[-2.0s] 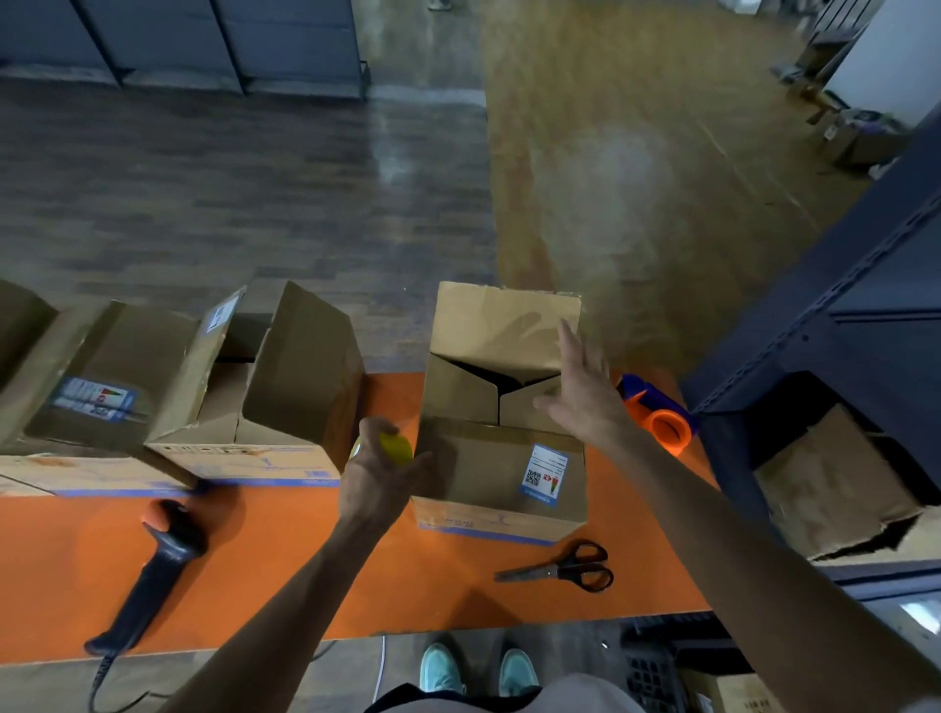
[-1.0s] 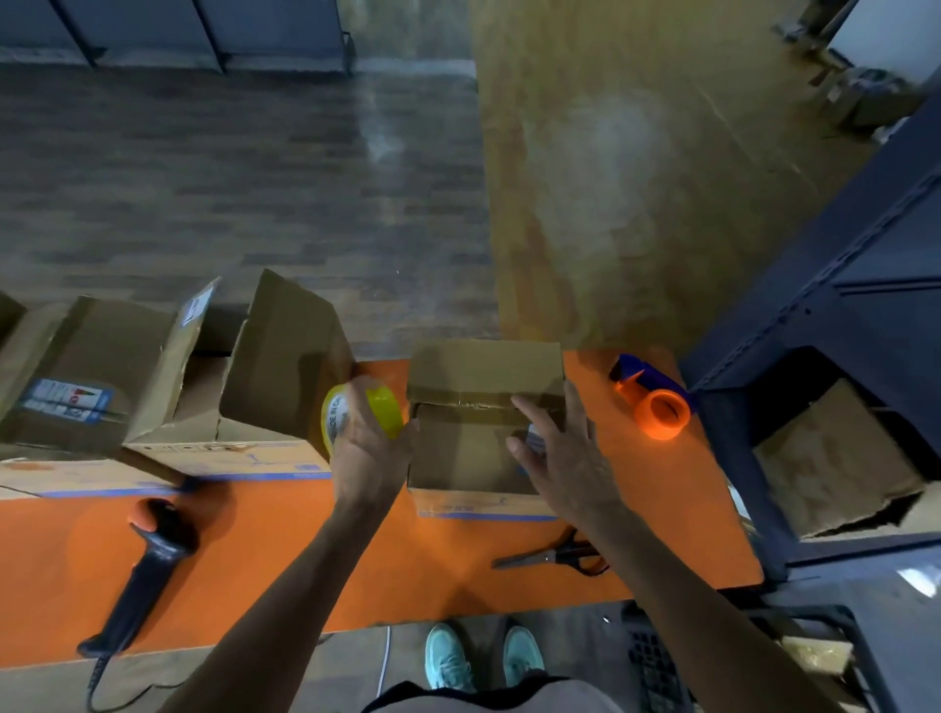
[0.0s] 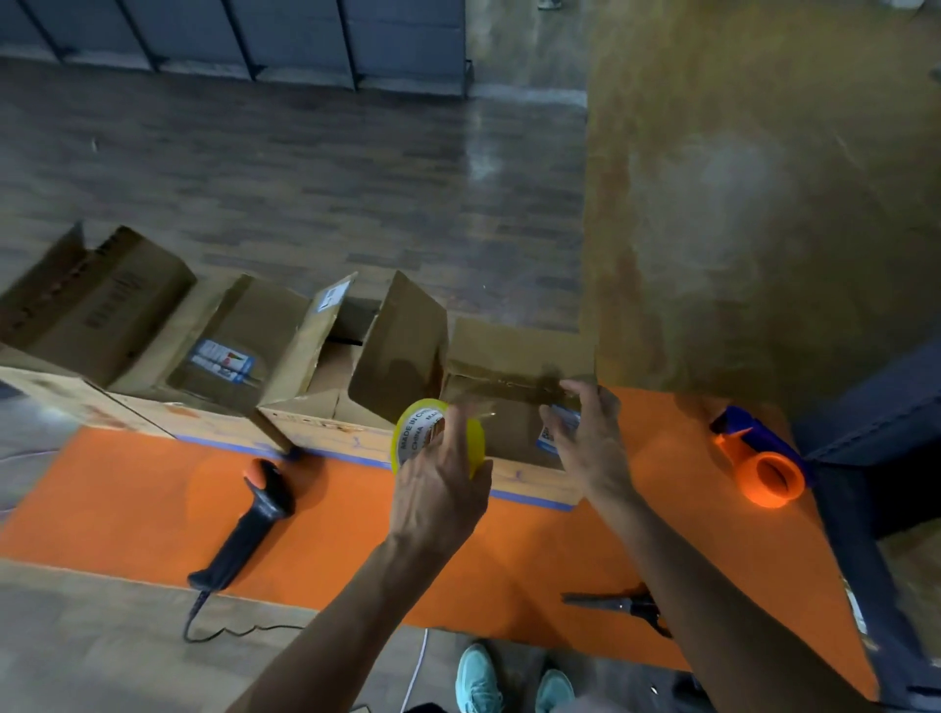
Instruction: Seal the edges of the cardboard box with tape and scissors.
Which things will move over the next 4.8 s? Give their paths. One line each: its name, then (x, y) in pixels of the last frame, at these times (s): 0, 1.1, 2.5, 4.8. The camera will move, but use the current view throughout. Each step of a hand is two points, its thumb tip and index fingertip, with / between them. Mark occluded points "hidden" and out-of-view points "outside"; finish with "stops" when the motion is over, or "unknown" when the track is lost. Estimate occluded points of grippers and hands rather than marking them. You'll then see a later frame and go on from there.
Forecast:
cardboard fan box with blue stripe and label: (512, 412) (476, 400) stops
yellow tape roll: (435, 438) (592, 528) (618, 555) (627, 497)
black-handled scissors: (625, 604) (625, 604) (644, 605) (673, 546)
left hand: (489, 458)/(472, 413) (615, 497)/(621, 503) (641, 533)/(646, 529) (661, 505)/(646, 485)
right hand: (546, 406)/(562, 383) (644, 485)/(636, 462) (660, 618)/(652, 581) (683, 557)/(678, 541)

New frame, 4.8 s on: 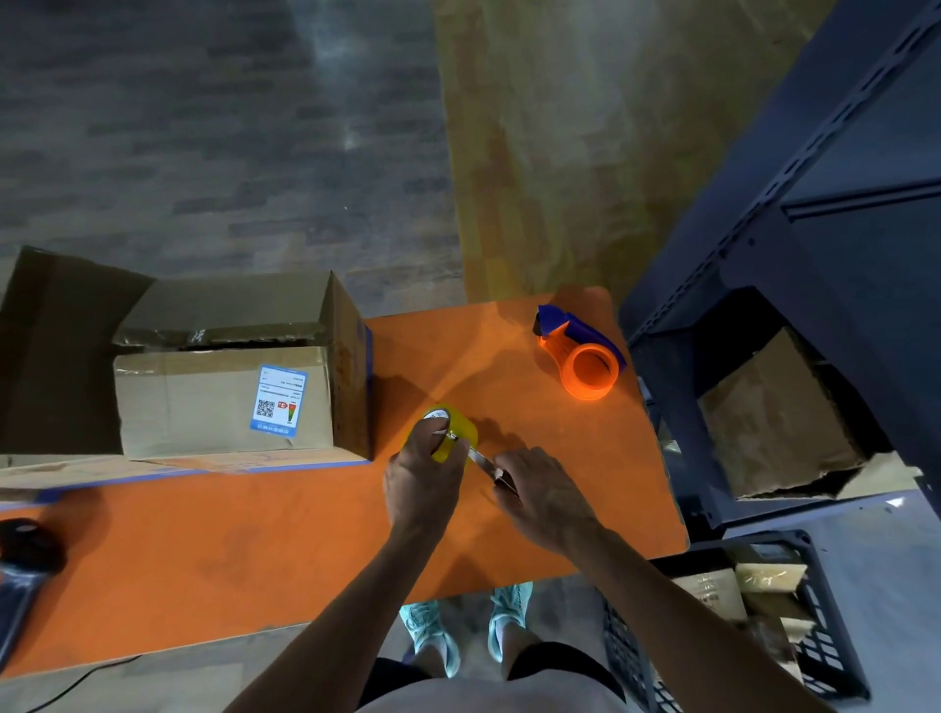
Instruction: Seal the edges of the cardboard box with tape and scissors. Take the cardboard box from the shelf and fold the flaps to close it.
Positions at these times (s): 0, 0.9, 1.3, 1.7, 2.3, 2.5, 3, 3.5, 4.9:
yellow tape roll: (444, 435) (506, 457) (503, 438) (500, 440) (496, 443) (492, 475) stops
black-handled scissors: (494, 472) (545, 463) (548, 466) (540, 460) (537, 449) (544, 475) (561, 474) stops
long worn plain cardboard box: (794, 419) (794, 419) (794, 419) (794, 419) (794, 419) (794, 419) (794, 419) (794, 419) (907, 509)
left hand: (462, 441)/(447, 424) (518, 422)/(493, 404) (522, 440)/(502, 402) unknown
right hand: (496, 485)/(494, 467) (556, 464)/(543, 445) (560, 473)/(547, 449) (542, 472)/(536, 454) (543, 492)/(530, 462) (545, 527)/(537, 492) (575, 559)/(567, 519) (694, 558)/(705, 518) (855, 601)/outside

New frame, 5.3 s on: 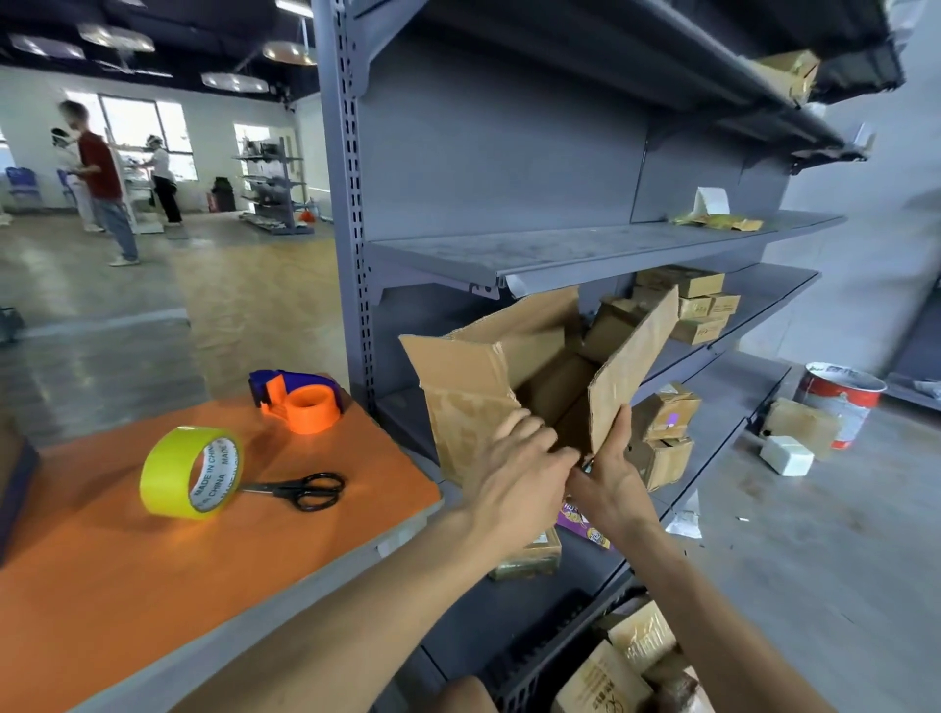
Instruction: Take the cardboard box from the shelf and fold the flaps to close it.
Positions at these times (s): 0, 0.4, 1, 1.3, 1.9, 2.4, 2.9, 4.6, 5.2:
long worn plain cardboard box: (541, 382) (532, 413) (486, 404) (405, 402) (66, 580) outside (73, 515) outside outside
left hand: (561, 469)/(570, 455) (517, 417)/(491, 311) (410, 316)/(373, 289) (219, 265)/(160, 216) outside unknown
right hand: (572, 468)/(627, 410) (559, 453)/(612, 398) (498, 411)/(544, 327) (241, 601)/(409, 304) unknown

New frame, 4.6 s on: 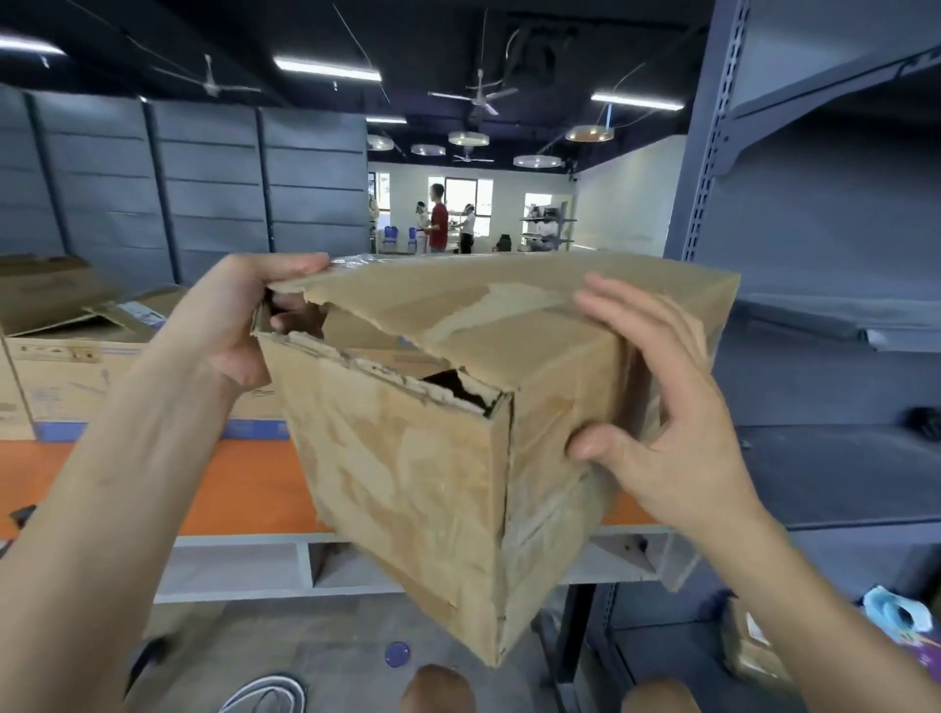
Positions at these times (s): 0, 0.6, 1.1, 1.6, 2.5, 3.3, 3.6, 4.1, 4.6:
yellow tape roll: (562, 419) (562, 419) (562, 419) (617, 425) (677, 435) stops
black-handled scissors: (612, 463) (612, 463) (639, 487) (665, 510) hidden (732, 510) stops
long worn plain cardboard box: (493, 412) (508, 304) (525, 296) (547, 315) (552, 388) (545, 398) (545, 392) (545, 392) (573, 395)
orange and blue tape dispenser: (613, 392) (613, 392) (613, 392) (613, 392) (613, 392) (613, 392) (610, 387) (607, 379) (670, 390)
left hand: (325, 266)/(313, 277) (400, 244)/(412, 236) (418, 245)/(426, 245) (448, 265)/(455, 262) (446, 386)/(456, 387) (457, 384)/(462, 390) (464, 384)/(472, 374) (471, 384)/(478, 378) (560, 359)/(552, 358)
right hand: (572, 424)/(573, 296) (620, 388)/(616, 354) unknown

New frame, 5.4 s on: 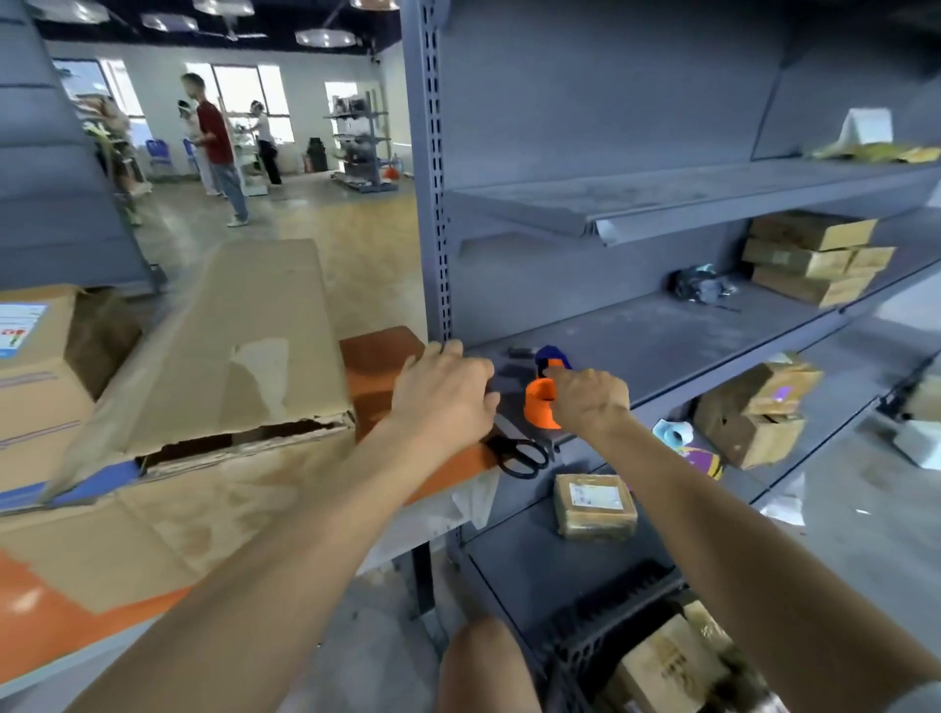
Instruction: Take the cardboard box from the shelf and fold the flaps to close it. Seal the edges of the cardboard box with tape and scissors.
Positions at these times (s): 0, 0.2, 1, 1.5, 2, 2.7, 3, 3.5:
long worn plain cardboard box: (221, 404) (221, 404) (202, 433) (196, 427) (205, 415) (191, 424) stops
left hand: (496, 389)/(488, 369) (429, 350)/(423, 333) (219, 475)/(216, 382) (159, 389)/(156, 398) (106, 365)/(111, 398) (157, 455)/(174, 387) (152, 464)/(174, 401) (156, 462)/(169, 398)
right hand: (564, 398)/(552, 378) (483, 383)/(473, 369) (288, 452)/(269, 400) (281, 443)/(273, 399) (279, 435)/(266, 380) (284, 427)/(255, 393) (281, 425)/(253, 397) (485, 385)/(470, 357)

